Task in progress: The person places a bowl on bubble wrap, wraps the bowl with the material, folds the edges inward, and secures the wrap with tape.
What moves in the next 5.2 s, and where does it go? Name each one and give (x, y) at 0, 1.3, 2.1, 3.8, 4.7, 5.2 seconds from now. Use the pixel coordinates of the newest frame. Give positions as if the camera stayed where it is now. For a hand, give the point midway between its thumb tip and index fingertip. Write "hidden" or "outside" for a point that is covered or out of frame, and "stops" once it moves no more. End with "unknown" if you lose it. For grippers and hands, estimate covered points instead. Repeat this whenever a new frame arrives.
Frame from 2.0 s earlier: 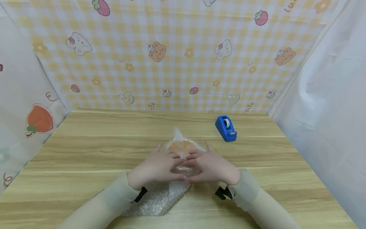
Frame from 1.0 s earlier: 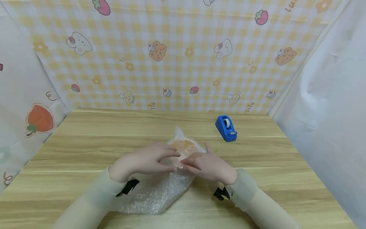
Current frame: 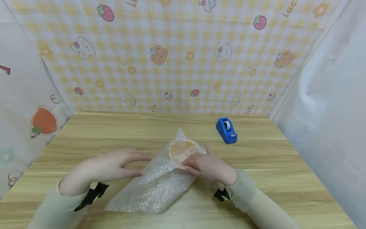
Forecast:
clear bubble wrap sheet: (164, 178) (172, 178) (180, 168) (189, 159) stops
left hand: (146, 166) (154, 186) (159, 173) (182, 150) (186, 158) (184, 160)
right hand: (180, 168) (185, 165) (184, 166) (192, 161) (191, 164) (192, 157)

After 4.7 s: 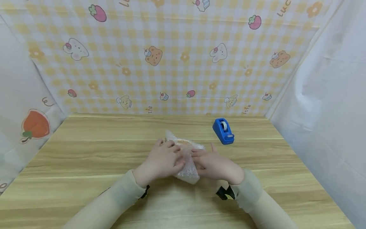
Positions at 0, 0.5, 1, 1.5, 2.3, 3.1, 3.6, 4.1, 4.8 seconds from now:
right hand: (188, 166) (188, 159) (182, 160) (182, 163) (226, 128) (229, 133) stops

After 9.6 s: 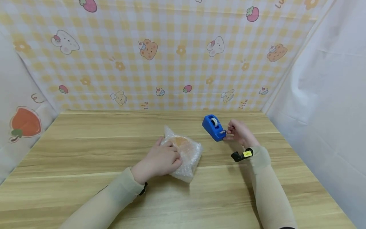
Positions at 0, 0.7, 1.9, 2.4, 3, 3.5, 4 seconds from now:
right hand: (229, 127) (226, 126) (219, 135) (219, 137) (218, 138) stops

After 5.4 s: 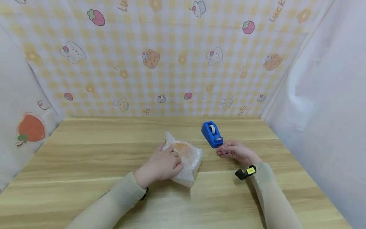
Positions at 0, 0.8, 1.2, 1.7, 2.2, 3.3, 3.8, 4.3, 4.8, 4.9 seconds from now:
strip of clear tape: (218, 149) (199, 141) (189, 142) (180, 143) (179, 144) (179, 143) (178, 143) (180, 141) (183, 143) (184, 143)
left hand: (178, 166) (178, 166) (179, 167) (179, 167) (170, 154) (175, 145) (174, 146) (171, 152) stops
right hand: (218, 150) (202, 142) (189, 143) (181, 143) (180, 142) (178, 142) (179, 141) (184, 141) (179, 161) (178, 164)

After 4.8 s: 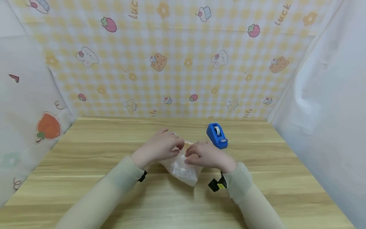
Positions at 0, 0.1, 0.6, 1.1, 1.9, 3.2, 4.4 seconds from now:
strip of clear tape: (187, 143) (189, 143) (193, 145) (195, 147) hidden hidden (185, 159)
left hand: (176, 152) (177, 152) (180, 154) (184, 157) (187, 157) (188, 156) (180, 165)
right hand: (183, 160) (182, 163) (178, 169) stops

